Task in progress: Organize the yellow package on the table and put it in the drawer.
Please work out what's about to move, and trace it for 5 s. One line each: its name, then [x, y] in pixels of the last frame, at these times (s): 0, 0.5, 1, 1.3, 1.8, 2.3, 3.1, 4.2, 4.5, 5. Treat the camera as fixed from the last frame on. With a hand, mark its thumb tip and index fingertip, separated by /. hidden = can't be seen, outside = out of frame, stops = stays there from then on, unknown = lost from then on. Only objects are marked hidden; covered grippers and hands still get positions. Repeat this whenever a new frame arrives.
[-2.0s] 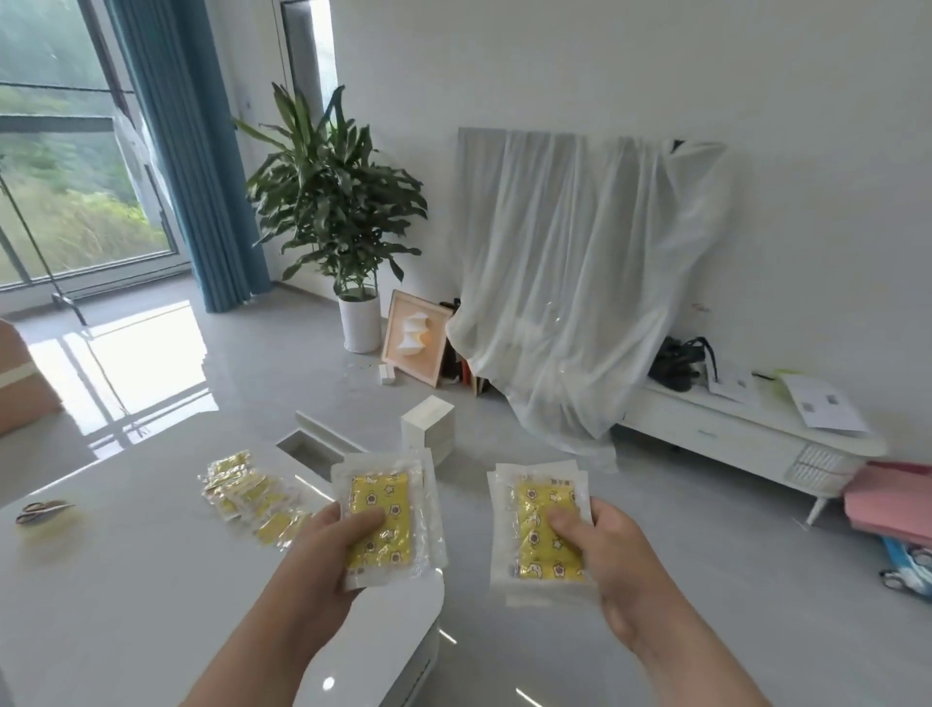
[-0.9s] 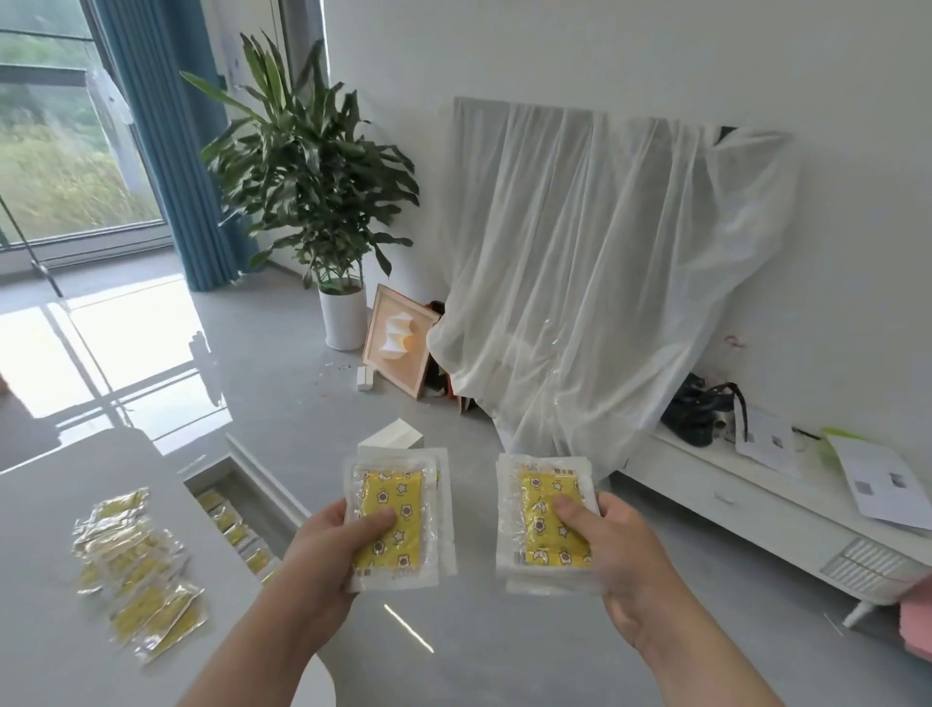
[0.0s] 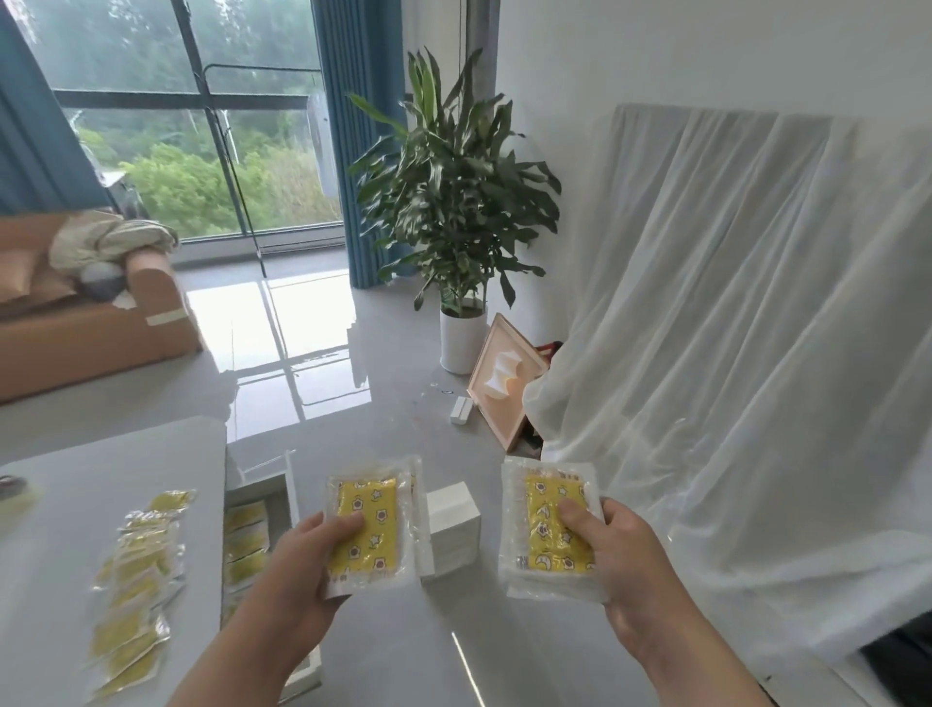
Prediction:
stack of yellow packets: [371, 528] [421, 392] [426, 329] [414, 326] [304, 384] [132, 410] [141, 511] [175, 615] [192, 603] [211, 589]
stack of yellow packets: [553, 526] [543, 370] [513, 305] [483, 300] [367, 332] [218, 349] [152, 453] [180, 557] [195, 546] [229, 553]
left hand: [367, 521]/[376, 507] [418, 386]/[421, 384] [429, 321]/[422, 324] [416, 322]/[412, 319] [305, 376]/[294, 379] [135, 401]/[123, 409] [141, 503]/[128, 522] [178, 608]/[160, 619] [192, 591]/[176, 610] [213, 581]/[202, 589]
right hand: [557, 502]/[550, 503] [544, 355]/[540, 359] [511, 294]/[509, 297] [479, 292]/[477, 297] [362, 325]/[361, 331] [212, 341]/[212, 347] [140, 448]/[150, 459] [170, 554]/[164, 564] [181, 542]/[172, 550] [222, 553]/[225, 556]

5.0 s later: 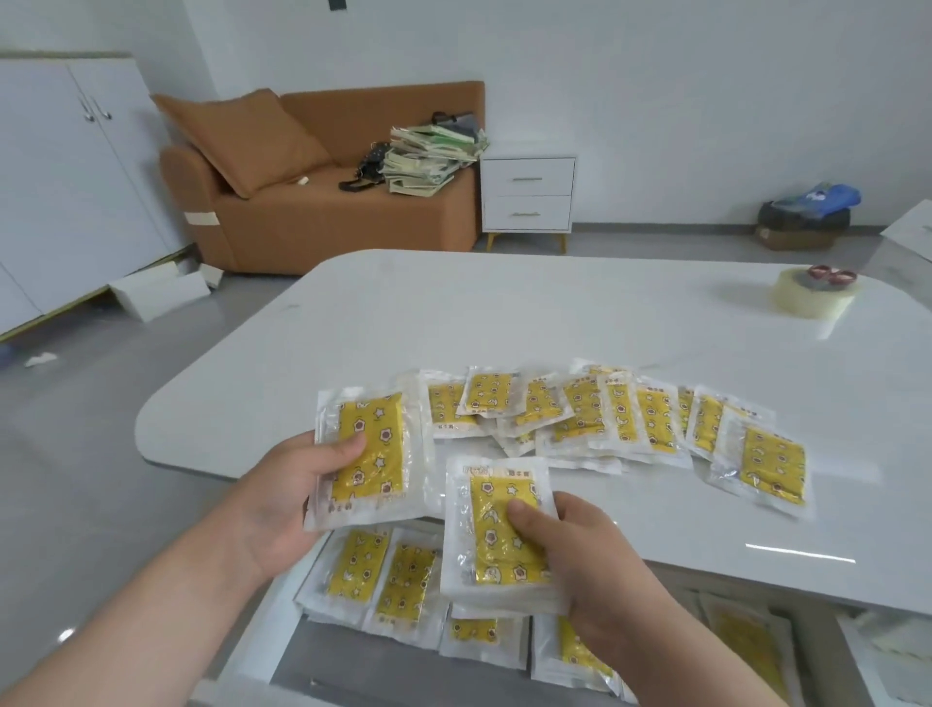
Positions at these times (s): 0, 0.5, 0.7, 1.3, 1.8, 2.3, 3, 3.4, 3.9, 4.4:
stack of yellow packets: [371, 450] [351, 478] [338, 555] [365, 564] [360, 569] [367, 572] [359, 570] [363, 569] [364, 560] [364, 560]
stack of yellow packets: [504, 532] [460, 614] [460, 628] [483, 608] [474, 613] [440, 579] [419, 581] stops
left hand: [369, 445]/[391, 438] [337, 483]/[345, 479] [323, 555]/[333, 547] [348, 554]/[333, 543] [331, 585]/[332, 561] [336, 630]/[351, 569] [348, 623]/[378, 522] [333, 628]/[359, 544] [331, 630]/[347, 543] [336, 631]/[355, 535]
right hand: [505, 511]/[502, 521] [440, 595]/[445, 602] [442, 609]/[447, 610] [459, 592]/[490, 588] [464, 598]/[478, 599] [421, 556]/[442, 554] [396, 637]/[406, 551] [395, 652]/[417, 584] [393, 637]/[413, 570] [393, 624]/[418, 550]

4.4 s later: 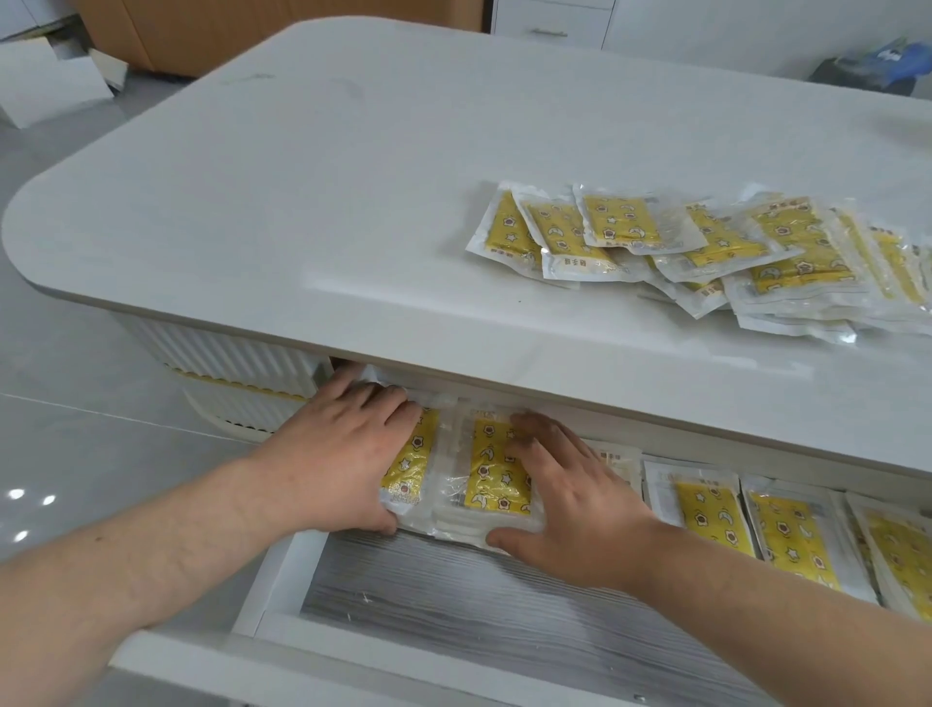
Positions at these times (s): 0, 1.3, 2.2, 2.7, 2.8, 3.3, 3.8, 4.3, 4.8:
bunch of yellow packets: [607, 227] [607, 227] [607, 227] [613, 220] [614, 218] [603, 221] [596, 225] [549, 190] [537, 187]
bunch of yellow packets: [721, 241] [721, 241] [721, 241] [721, 241] [721, 241] [714, 237] [716, 238] [735, 228] [780, 203]
left hand: [395, 541]/[402, 416] [424, 440]/[421, 403] [646, 205]/[576, 217] [639, 208]/[550, 179] [641, 221]/[549, 178] [644, 183]/[571, 192] [643, 199]/[565, 196] [561, 181]/[570, 187] [534, 166]/[560, 165]
right hand: [487, 537]/[497, 437] [855, 398]/[744, 359] outside [918, 216]/[882, 226] [864, 207]/[881, 232] [753, 217]/[792, 212] [727, 234]/[790, 210] [801, 225]/[763, 172] [801, 189]/[802, 174]

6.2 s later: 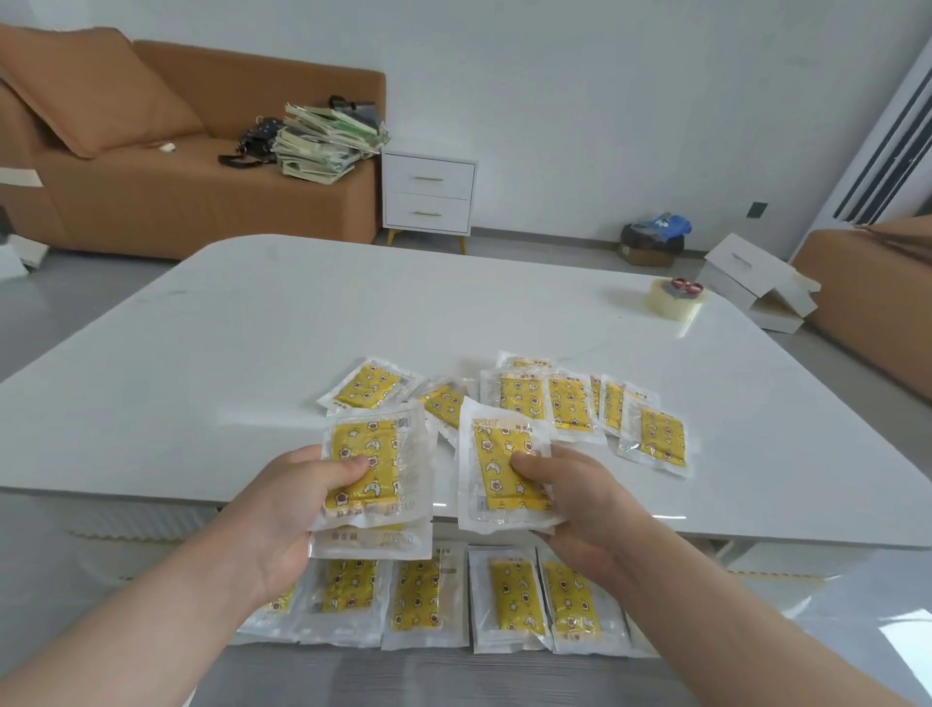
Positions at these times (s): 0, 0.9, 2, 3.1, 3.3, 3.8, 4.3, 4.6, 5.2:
bunch of yellow packets: [371, 474] [334, 499] [330, 492] [456, 529] [477, 562] [554, 596] [501, 585] [496, 592] [493, 575]
bunch of yellow packets: [505, 466] [472, 590] [432, 587] [435, 571] stops
left hand: [376, 471]/[384, 464] [337, 495]/[346, 484] [335, 487]/[344, 476] [443, 546]/[444, 524] [462, 583]/[460, 556] [469, 603]/[471, 615] [438, 641]/[444, 562] [437, 635]/[438, 571] [441, 639]/[444, 570]
right hand: [506, 463]/[499, 455] [480, 583]/[479, 579] [462, 573]/[457, 574] [476, 536]/[464, 529] [493, 580]/[475, 559] [555, 612]/[561, 605] [509, 586]/[516, 575] [510, 587]/[515, 546] [506, 633]/[502, 570]

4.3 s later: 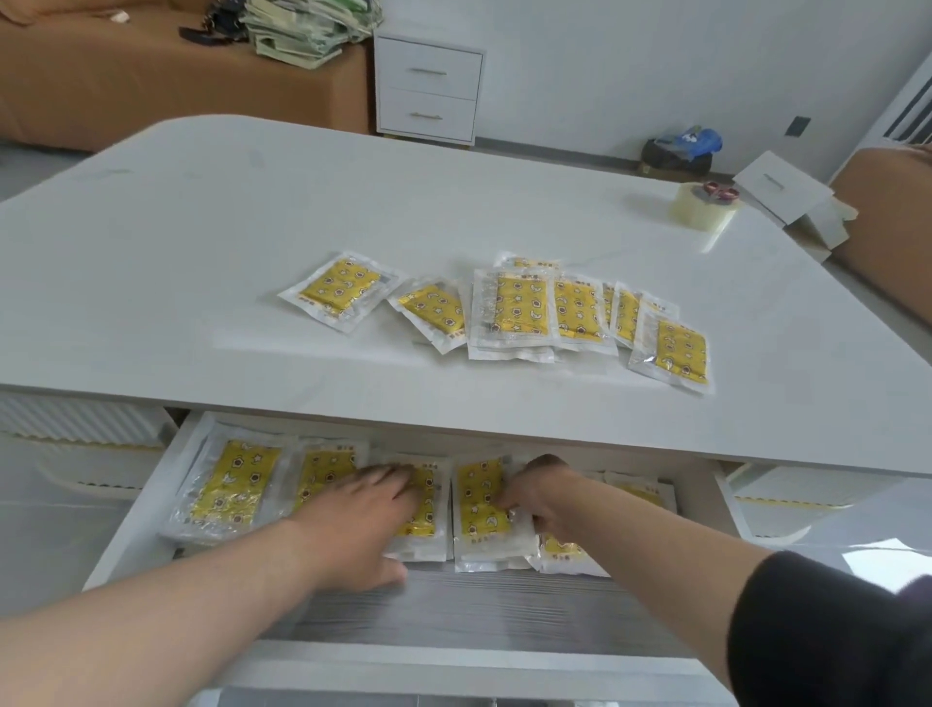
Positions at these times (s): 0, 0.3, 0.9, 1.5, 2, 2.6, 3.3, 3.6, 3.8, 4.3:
small bunch of yellow packets: [339, 286] [339, 286] [339, 286] [339, 286] [339, 286] [345, 287] [363, 288] [414, 312] [429, 313] [398, 288]
small bunch of yellow packets: [520, 305] [520, 305] [520, 305] [520, 305] [520, 305] [520, 305] [531, 292] [534, 294] [538, 291] [558, 291]
left hand: [415, 557]/[426, 477] [414, 550]/[419, 487] [419, 554]/[426, 486] [430, 543]/[440, 470] [440, 584]/[458, 457] [324, 268]/[286, 266] [366, 277]/[373, 283] [423, 310]/[410, 301] [426, 297]/[416, 292] [394, 281]/[399, 270]
right hand: [495, 505]/[504, 493] [496, 505]/[505, 464] [490, 550]/[489, 488] [488, 552]/[489, 479] [499, 556]/[494, 466] [543, 302]/[540, 290] [522, 306]/[549, 306] [535, 309]/[555, 300] [532, 310]/[560, 298] [536, 306]/[545, 304]

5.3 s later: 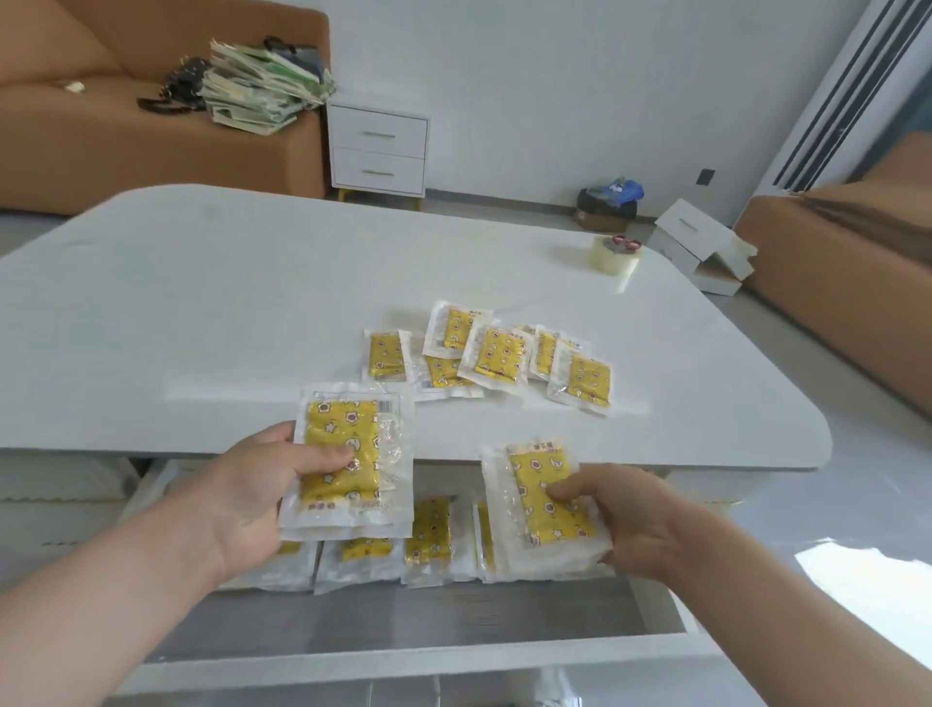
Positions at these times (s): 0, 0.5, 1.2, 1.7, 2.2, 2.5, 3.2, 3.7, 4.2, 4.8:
small bunch of yellow packets: [347, 456] [328, 518] [322, 540] [315, 533] [338, 568] [383, 556] [554, 537] [521, 528] [514, 526] [511, 527]
small bunch of yellow packets: [545, 500] [482, 532] [444, 522] [439, 525] [448, 525] stops
left hand: [360, 463]/[364, 434] [346, 532]/[342, 499] [349, 546]/[319, 510] [329, 545]/[324, 517] [345, 584]/[343, 555] [397, 564]/[379, 539] [435, 495]/[442, 484] [461, 538]/[449, 532] [459, 541]/[445, 530] [454, 582]/[460, 480]
right hand: [547, 503]/[532, 491] [470, 541]/[487, 535] [464, 507]/[455, 511] [442, 528]/[437, 503] [437, 526]/[435, 495] [443, 512]/[439, 562] [557, 546]/[563, 546] [524, 525]/[539, 529] [525, 514]/[543, 512] [513, 578]/[503, 498]

